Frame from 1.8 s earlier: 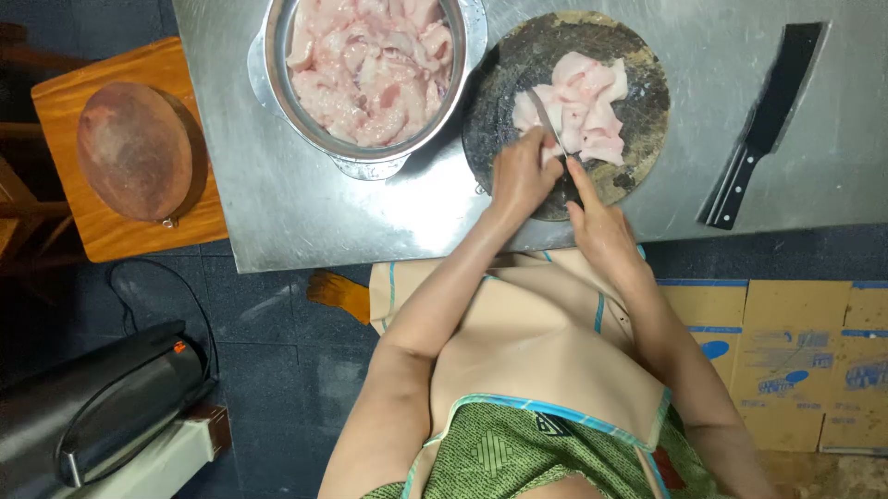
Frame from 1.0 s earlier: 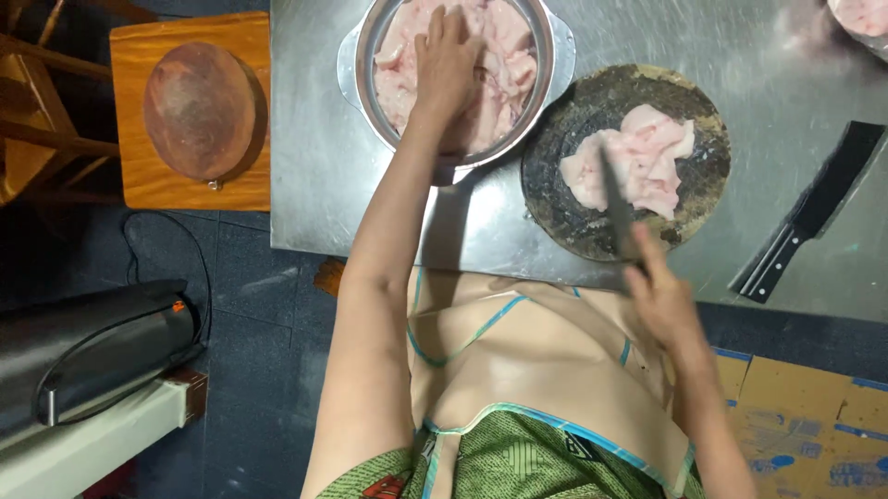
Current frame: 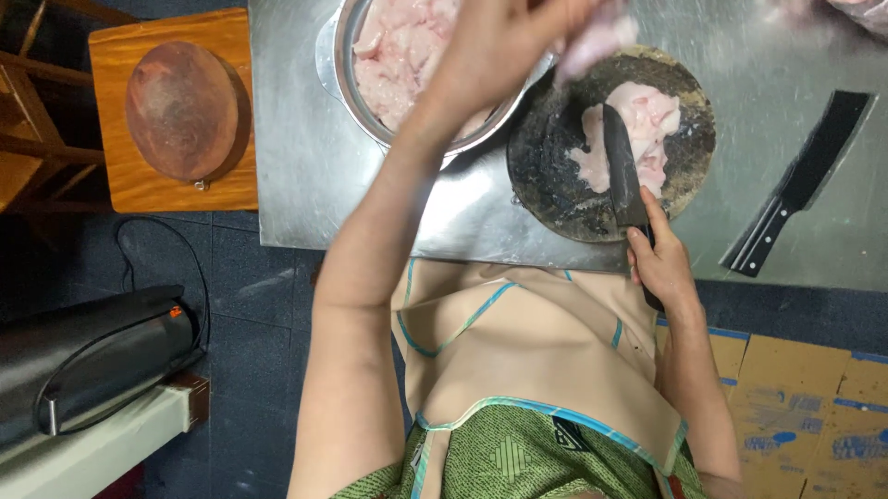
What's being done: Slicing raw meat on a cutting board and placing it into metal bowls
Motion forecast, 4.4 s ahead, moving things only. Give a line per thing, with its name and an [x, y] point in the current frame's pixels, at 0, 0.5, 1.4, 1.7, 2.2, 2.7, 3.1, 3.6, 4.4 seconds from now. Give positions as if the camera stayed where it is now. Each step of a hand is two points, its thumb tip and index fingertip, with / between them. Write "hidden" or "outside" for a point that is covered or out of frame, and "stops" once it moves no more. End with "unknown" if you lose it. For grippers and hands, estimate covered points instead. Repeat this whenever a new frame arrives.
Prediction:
kitchen knife with black handle: [629, 197] [626, 192] [557, 170] [580, 205] [642, 154] [589, 223] [559, 169] [639, 220] [591, 232]
strip of raw fatty meat: [510, 103] [558, 140] [553, 142] [558, 149] [584, 162] [567, 169] [556, 174] [570, 163] [557, 167]
right hand: [637, 230]/[641, 190] [635, 228]/[641, 189] [574, 209]/[564, 170] [602, 251]/[589, 212] [653, 197]/[655, 147] [602, 275]/[596, 234] [575, 209]/[569, 170] [643, 272]/[651, 226] [608, 280]/[599, 242]

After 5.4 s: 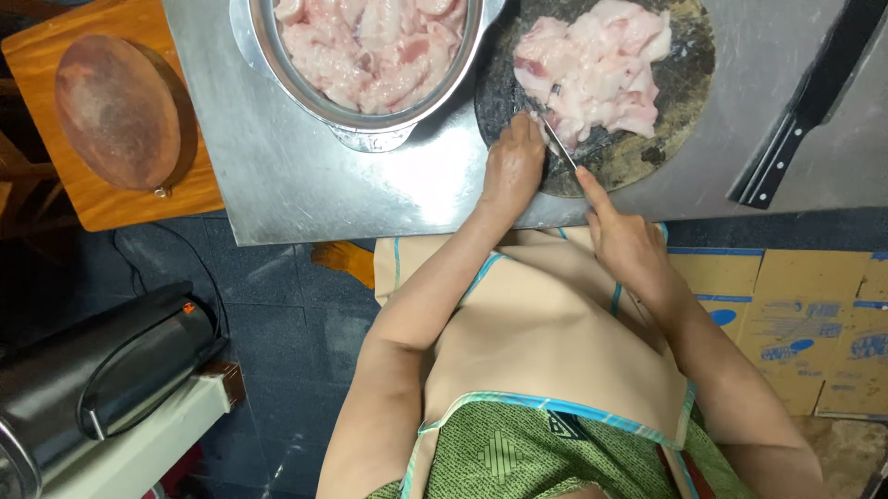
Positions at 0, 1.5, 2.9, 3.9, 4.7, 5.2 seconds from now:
kitchen knife with black handle: [570, 164] [672, 154] [610, 168] [539, 96] [575, 155] [577, 159]
strip of raw fatty meat: [536, 128] [545, 60] [532, 135] [535, 108] [539, 120] [541, 113]
left hand: [531, 135]/[526, 119] [541, 70]/[526, 75] [510, 154]/[511, 118] [532, 127]/[535, 128] [535, 127]/[537, 131] [523, 106]/[521, 109]
right hand: [593, 214]/[582, 166] [663, 205]/[685, 151] [620, 227]/[628, 176] [558, 154]/[545, 106] [588, 213]/[580, 163] [598, 210]/[587, 161]

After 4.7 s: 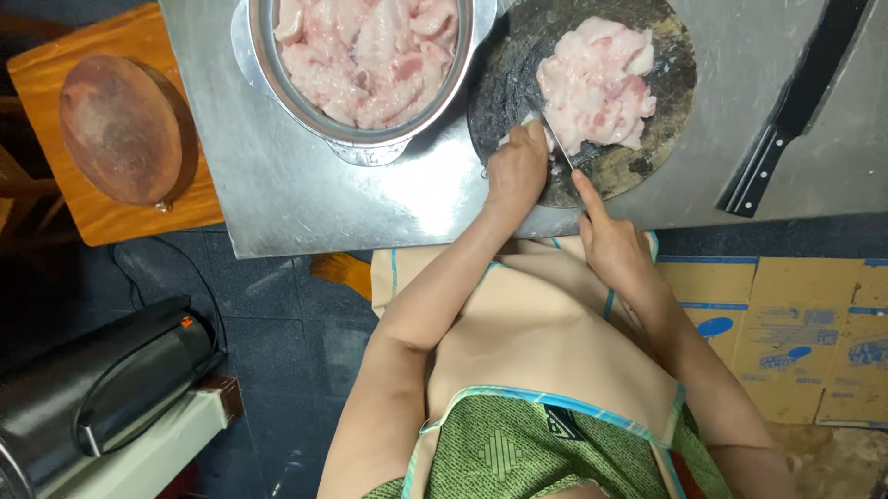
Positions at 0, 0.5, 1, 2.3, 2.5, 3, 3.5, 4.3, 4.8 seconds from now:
kitchen knife with black handle: [569, 164] [571, 168] [646, 130] [576, 183] [581, 188] [565, 188] [526, 135] [681, 171] [640, 174]
strip of raw fatty meat: [533, 130] [535, 124] [539, 125] [516, 121] [504, 93] [522, 119] [517, 120] [597, 98] hidden
left hand: [529, 137]/[531, 141] [517, 117]/[516, 121] [520, 141]/[532, 106] [515, 127]/[509, 120] [510, 110]/[507, 98] [502, 140]/[505, 139] [505, 147]/[511, 149] [597, 114]/[605, 82] [472, 55]/[466, 33]
right hand: [583, 220]/[574, 171] [592, 217]/[580, 169] [649, 188]/[658, 129] [595, 242]/[588, 194] [598, 238]/[594, 188] [593, 249]/[581, 200] [542, 187]/[533, 139] [671, 215]/[700, 162] [635, 227]/[654, 172]

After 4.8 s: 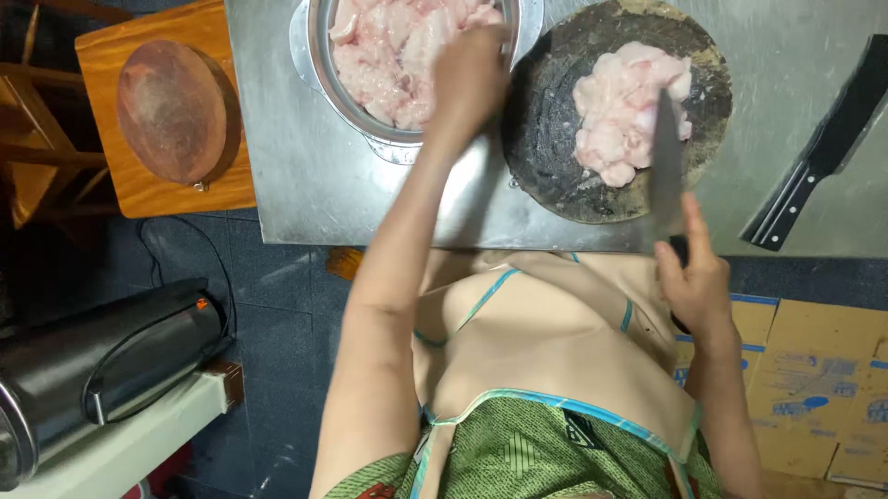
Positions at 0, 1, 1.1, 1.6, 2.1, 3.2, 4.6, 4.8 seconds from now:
kitchen knife with black handle: [670, 197] [646, 205] [645, 200] [641, 197] [573, 173] [644, 227] [599, 185] [591, 160]
large slab of raw fatty meat: hidden [596, 75] [582, 129] [577, 153] [560, 152] [556, 121] [541, 140] [537, 143]
left hand: [516, 69]/[512, 47] [572, 46]/[568, 32] [543, 110]/[536, 96] [556, 169]/[558, 151] [545, 165]/[543, 167] [576, 173]/[538, 116] [561, 131]/[555, 102] [561, 141]/[561, 113]
right hand: [661, 249]/[685, 196] [648, 239]/[658, 189] [649, 237]/[657, 189] [640, 254]/[651, 206] [590, 226]/[584, 180] [649, 283]/[659, 233] [599, 242]/[606, 191] [600, 208]/[602, 157]

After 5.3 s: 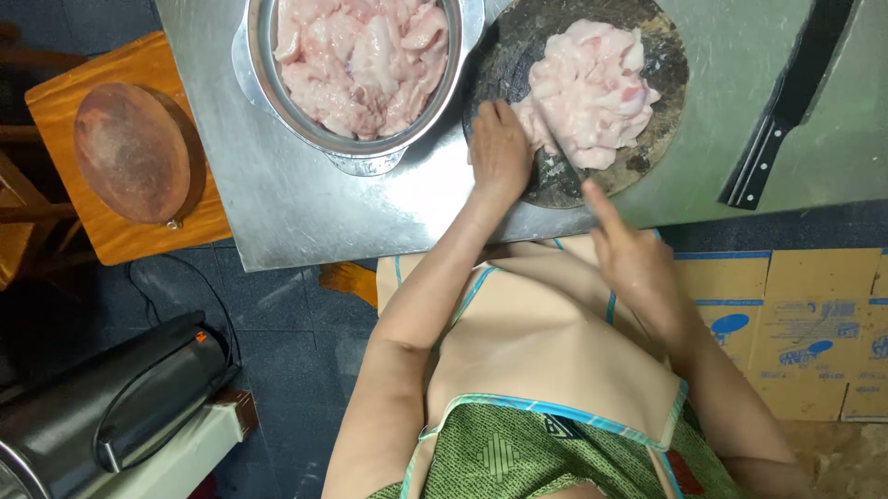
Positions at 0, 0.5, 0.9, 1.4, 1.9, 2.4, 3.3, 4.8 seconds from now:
kitchen knife with black handle: [572, 166] [532, 118] [570, 186] [566, 193] [534, 136] [604, 166] [526, 119] [549, 168]
large slab of raw fatty meat: [516, 128] [498, 142] [504, 138] [518, 145] [496, 147] [548, 138] [516, 116] [515, 139]
left hand: [520, 143]/[498, 102] [525, 134]/[521, 118] [518, 126]/[518, 97] [525, 163]/[502, 125] [529, 147]/[525, 137] [556, 145]/[529, 84] [516, 137]/[514, 134] [510, 148]/[500, 132]
right hand: [597, 232]/[591, 180] [558, 177]/[549, 129] [596, 227]/[591, 178] [591, 251]/[580, 206] [555, 189]/[546, 141] [619, 209]/[619, 154] [546, 175]/[535, 129] [570, 223]/[557, 177]

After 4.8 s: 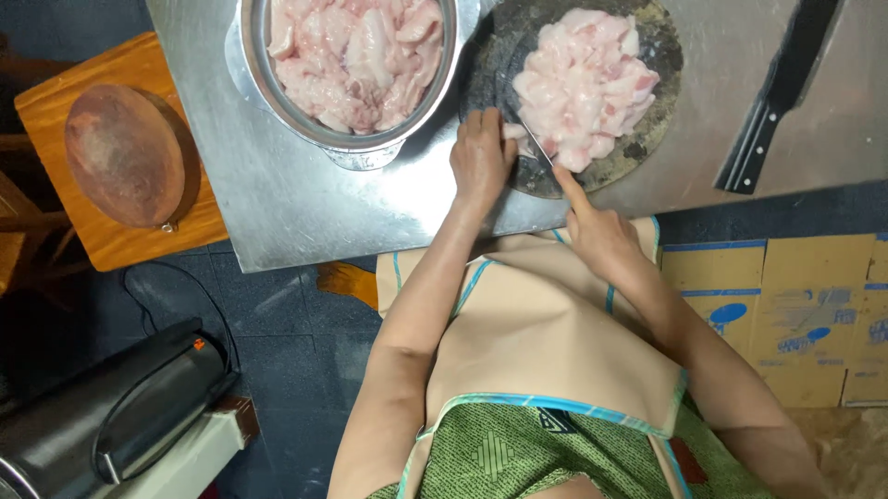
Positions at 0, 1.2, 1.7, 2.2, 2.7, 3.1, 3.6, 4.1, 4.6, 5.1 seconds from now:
kitchen knife with black handle: [548, 161] [513, 127] [531, 144] [651, 112] [570, 196] [614, 120] [573, 144] [614, 122] [550, 166] [547, 164]
large slab of raw fatty meat: [513, 133] [501, 125] [515, 143] [571, 81] hidden hidden hidden hidden hidden hidden
small chunk of raw meat: hidden hidden hidden hidden [352, 87] [333, 85] [298, 39] [519, 137] [524, 126] [521, 143]
left hand: [509, 141]/[497, 126] [505, 135]/[501, 136] [516, 149]/[507, 146] [578, 90]/[583, 75] [365, 87]/[376, 68] [370, 112]/[347, 87] [292, 40]/[285, 44] [522, 146]/[498, 94] [511, 137]/[512, 138] [503, 128]/[500, 132]
right hand: [570, 215]/[556, 169] [537, 175]/[523, 132] [558, 196]/[543, 152] [652, 159]/[663, 88] [600, 231]/[583, 191] [632, 180]/[626, 128] [597, 185]/[582, 139] [627, 175]/[625, 122] [572, 219]/[557, 174] [573, 211]/[556, 167]

